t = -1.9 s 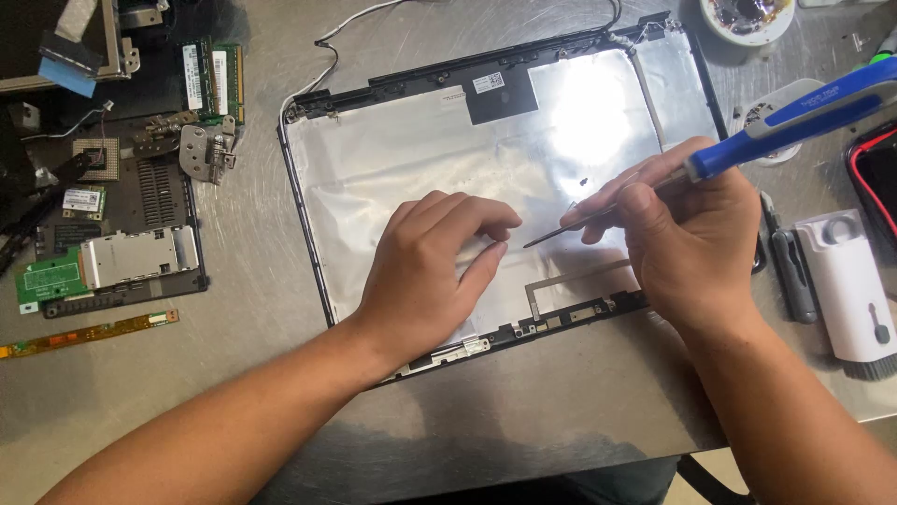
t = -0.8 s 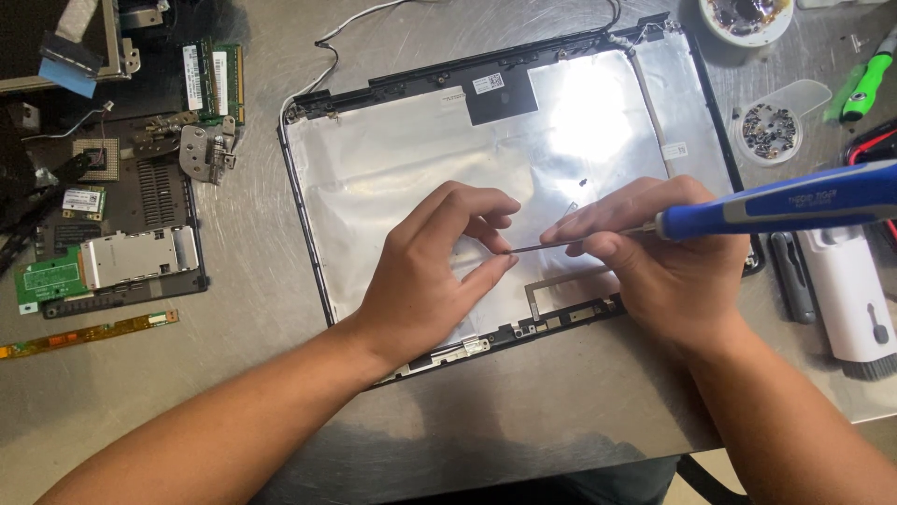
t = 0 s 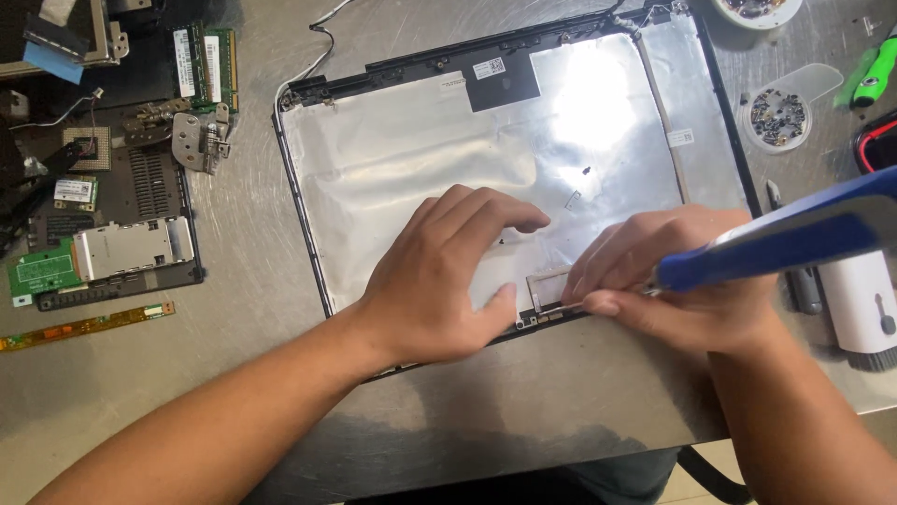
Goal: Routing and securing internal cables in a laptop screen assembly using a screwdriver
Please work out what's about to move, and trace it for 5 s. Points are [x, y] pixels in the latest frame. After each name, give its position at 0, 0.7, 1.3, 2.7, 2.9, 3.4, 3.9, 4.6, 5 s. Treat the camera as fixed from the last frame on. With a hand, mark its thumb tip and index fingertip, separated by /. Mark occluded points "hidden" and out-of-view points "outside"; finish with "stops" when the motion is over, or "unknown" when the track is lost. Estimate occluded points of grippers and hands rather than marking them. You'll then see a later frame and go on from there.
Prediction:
blue and grey screwdriver: [722, 262] [670, 300] [653, 294] [629, 315] [638, 285] [636, 299] [641, 332] [655, 316] [644, 305]
left hand: [503, 289]/[535, 229] [514, 317]/[551, 252] [506, 315]/[550, 253] [517, 322]/[546, 273] [517, 323]/[545, 272] [517, 322]/[545, 275] [517, 325]/[544, 274] [514, 321]/[549, 264] [492, 266]/[528, 212]
right hand: [587, 308]/[611, 291] [554, 327]/[585, 313] [553, 344]/[550, 316] [550, 347]/[553, 335] [560, 346]/[547, 330] [566, 353]/[544, 320] [560, 362]/[567, 336] [596, 332]/[578, 327] [578, 333]/[588, 328]

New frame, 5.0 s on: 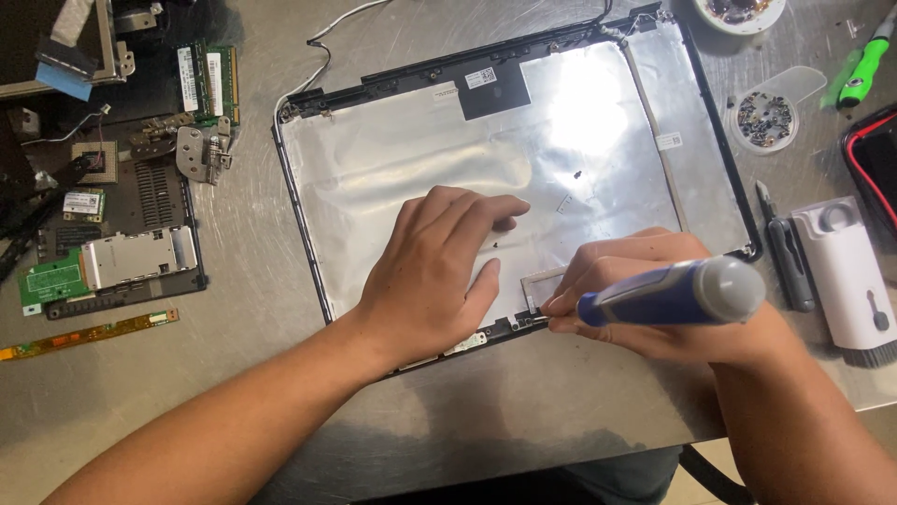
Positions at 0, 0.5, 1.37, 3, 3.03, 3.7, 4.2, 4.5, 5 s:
blue and grey screwdriver: [631, 302] [751, 95] [563, 201] [683, 101] [678, 110] [651, 120] [621, 199] [641, 205] [612, 266]
small metal bracket: [563, 202] [563, 202] hidden hidden hidden hidden hidden [626, 255] [611, 291]
left hand: [486, 268]/[519, 214] [490, 264]/[519, 225] [500, 268]/[523, 241] [562, 438]/[531, 430] [558, 432]/[526, 422] [527, 271]/[544, 239] [542, 284]/[551, 272] [585, 319]/[599, 293] [583, 294]/[627, 256]
right hand: [567, 330]/[578, 326] [656, 143]/[671, 141] [592, 211]/[584, 197] [608, 179]/[613, 173] [606, 181]/[610, 176] [600, 196]/[597, 193] [626, 252]/[623, 250] [641, 260]/[640, 255] [632, 294]/[618, 286]

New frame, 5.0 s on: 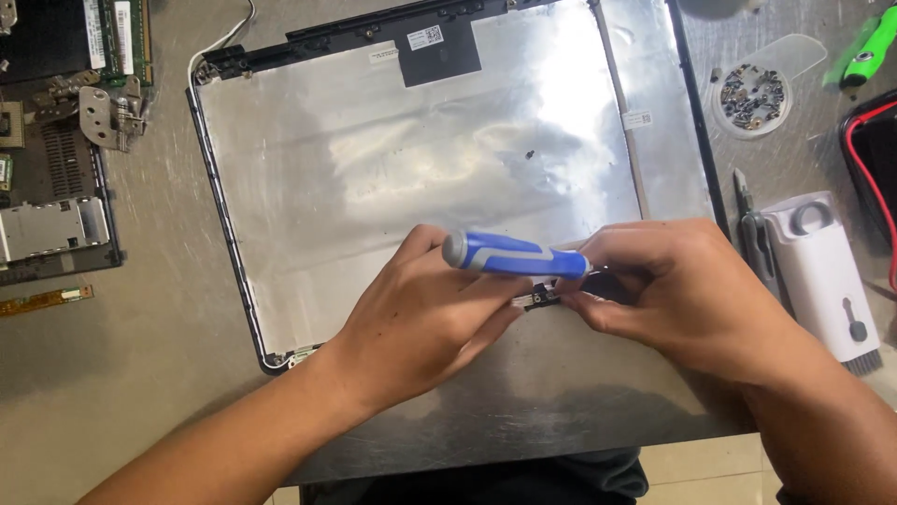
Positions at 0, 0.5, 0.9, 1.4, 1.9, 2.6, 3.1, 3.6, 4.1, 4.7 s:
blue and grey screwdriver: [554, 264] [542, 274] [541, 275] [540, 272] [542, 263] [541, 240] [700, 104] [725, 200] [770, 203] [743, 216]
tiny black screw: [530, 154] [530, 154] [530, 154] [530, 154] [530, 154] [530, 154] [530, 154] [530, 154] [520, 180] [498, 257]
left hand: [512, 296]/[554, 258] [500, 293]/[525, 284] [501, 292]/[529, 281] [508, 283]/[521, 295] [509, 285]/[520, 305] [494, 275]/[511, 309] [485, 283]/[522, 301] [496, 286]/[525, 302] [501, 276]/[496, 227] [502, 271]/[485, 227]
right hand: [572, 296]/[558, 286] [563, 302]/[558, 293] [562, 303]/[560, 296] [556, 303]/[558, 292] [558, 298]/[573, 296] [567, 272]/[577, 265] [652, 174]/[649, 162] [628, 167]/[623, 172] [659, 190]/[665, 185] [642, 235]/[662, 218]

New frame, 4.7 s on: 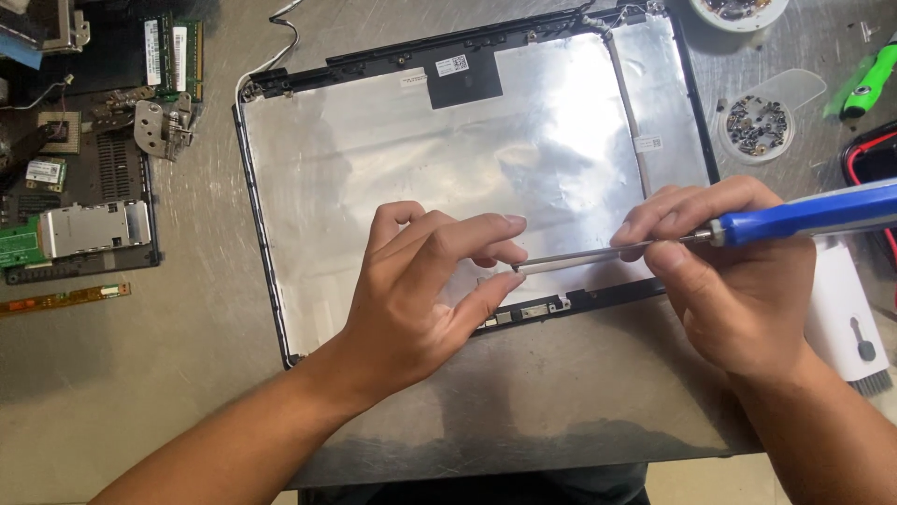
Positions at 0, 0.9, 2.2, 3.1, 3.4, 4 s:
blue and grey screwdriver: [750, 227] [739, 267] [761, 291] [732, 307] [716, 317] [696, 267]
tiny black screw: [516, 267] [511, 274] [555, 302] hidden hidden hidden
left hand: [522, 276]/[511, 231] [512, 272]/[510, 219] [533, 299]/[547, 250] [539, 310]/[540, 309] stops
right hand: [656, 245]/[674, 229] [641, 273]/[660, 263] [640, 308]/[652, 317] [621, 313]/[632, 308] [594, 316]/[630, 331] [607, 313]/[584, 286]

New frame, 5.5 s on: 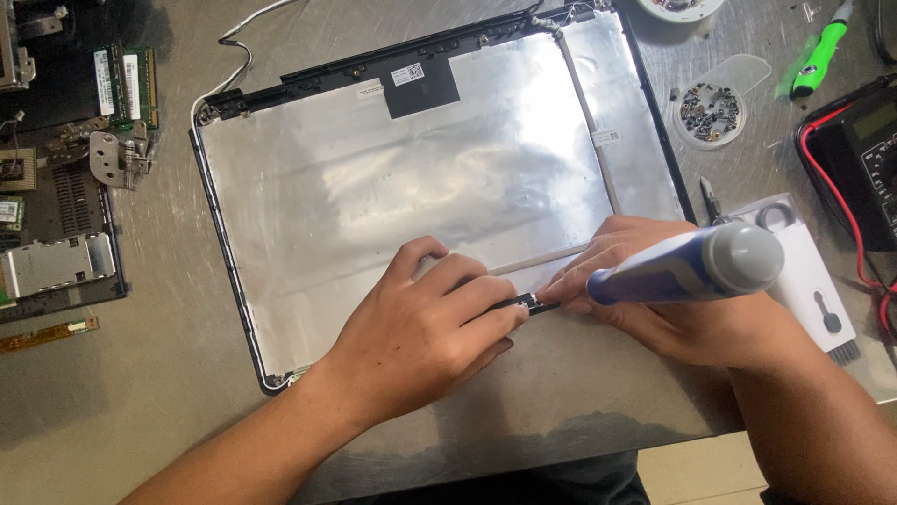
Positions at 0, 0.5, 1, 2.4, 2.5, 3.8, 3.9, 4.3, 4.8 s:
blue and grey screwdriver: [639, 278] [641, 262] [645, 265] [668, 261] [684, 262] [694, 363] [696, 367] [697, 378] [716, 353]
left hand: [510, 312]/[510, 311] [506, 310]/[511, 311] [506, 313]/[510, 311] [415, 258]/[445, 234] [416, 253]/[449, 225] [465, 273]/[469, 215] [468, 277]/[469, 216] [468, 270]/[468, 218] [471, 280]/[470, 221]
right hand: [575, 303]/[551, 300] [580, 292]/[555, 292] [577, 302]/[552, 298] [558, 305]/[574, 294] [572, 295]/[585, 286] [583, 348]/[578, 320] [576, 348]/[577, 318] [576, 343]/[577, 321] [599, 323]/[620, 308]

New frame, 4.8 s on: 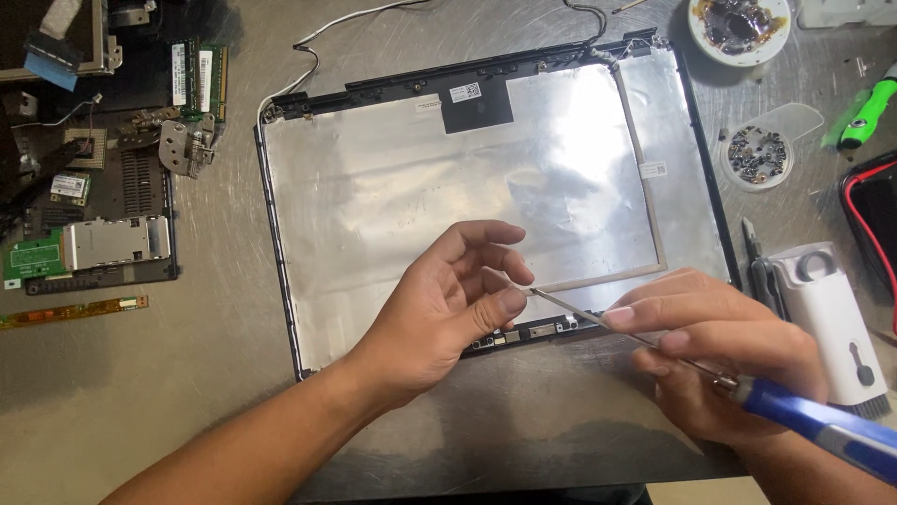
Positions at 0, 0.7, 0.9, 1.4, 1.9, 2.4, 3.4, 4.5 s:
blue and grey screwdriver: [768, 400] [762, 343] [748, 348] [730, 350] [688, 322] [692, 345] [669, 325] [705, 336]
tiny black screw: [533, 290] [563, 329] [568, 328] [565, 330] hidden hidden hidden hidden
left hand: [520, 300]/[520, 242] [526, 348]/[537, 325] [525, 345]/[542, 330] [534, 341]/[545, 332] [542, 332]/[546, 335] [539, 331]/[549, 333] [548, 332]/[535, 334] [536, 329]/[550, 333]
right hand: [646, 356]/[670, 344] [620, 338]/[649, 359] [612, 338]/[644, 341] [601, 340]/[636, 348] [594, 347]/[575, 329] [593, 350]/[595, 343] [596, 365]/[574, 324] [616, 342]/[587, 344]

